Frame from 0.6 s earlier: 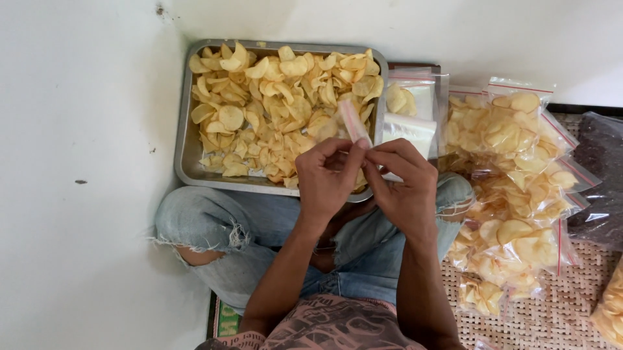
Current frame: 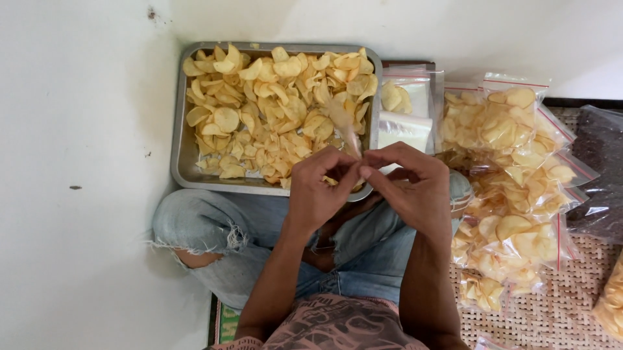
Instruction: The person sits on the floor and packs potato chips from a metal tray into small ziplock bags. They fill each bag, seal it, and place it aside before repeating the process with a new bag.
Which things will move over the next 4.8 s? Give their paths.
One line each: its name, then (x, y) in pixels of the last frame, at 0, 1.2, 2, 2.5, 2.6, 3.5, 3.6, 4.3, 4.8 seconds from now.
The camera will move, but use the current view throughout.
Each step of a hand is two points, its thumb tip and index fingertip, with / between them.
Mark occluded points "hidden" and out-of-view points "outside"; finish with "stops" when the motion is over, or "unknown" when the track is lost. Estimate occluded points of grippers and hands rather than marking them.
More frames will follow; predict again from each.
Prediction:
small clear ziplock bag with red strip: (345, 127) (333, 151) (318, 158) (299, 159) (296, 162) (260, 152) (260, 148) (262, 145) (260, 143)
round yellow potato chip: (317, 127) (317, 127) (317, 127) (317, 127) (317, 127) (317, 127) (317, 127) (322, 121) (293, 157)
left hand: (365, 160)/(360, 166) (308, 164)/(300, 173) (313, 170)/(329, 151) (301, 171)/(274, 142) (300, 182)/(265, 169) (272, 161)/(270, 158) (271, 158)/(273, 154) (281, 158)/(274, 148) (278, 157)/(274, 150)
right hand: (359, 170)/(366, 154) (360, 161)/(359, 150) (338, 160)/(335, 152) (327, 173)/(326, 163) (319, 168)/(317, 159) (323, 136)/(329, 133) (325, 133)/(334, 136) (335, 129)/(339, 130) (305, 168)/(312, 168)

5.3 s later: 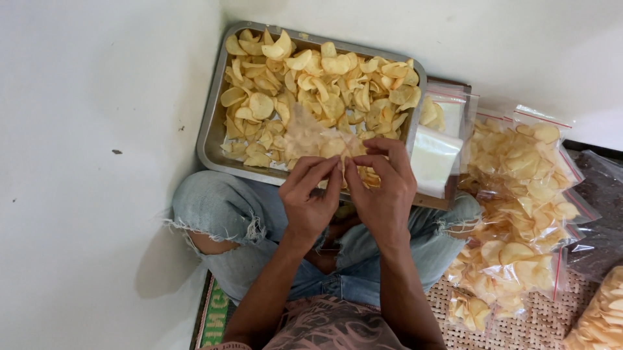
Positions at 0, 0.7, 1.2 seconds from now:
small clear ziplock bag with red strip: (311, 139) (323, 149) (304, 157)
round yellow potato chip: (334, 150) (325, 155) (307, 160)
left hand: (339, 165)/(340, 156) (342, 173)/(340, 166) (329, 172)/(329, 186)
right hand: (352, 156)/(354, 160) (344, 160)/(346, 164) (327, 169)/(326, 169)

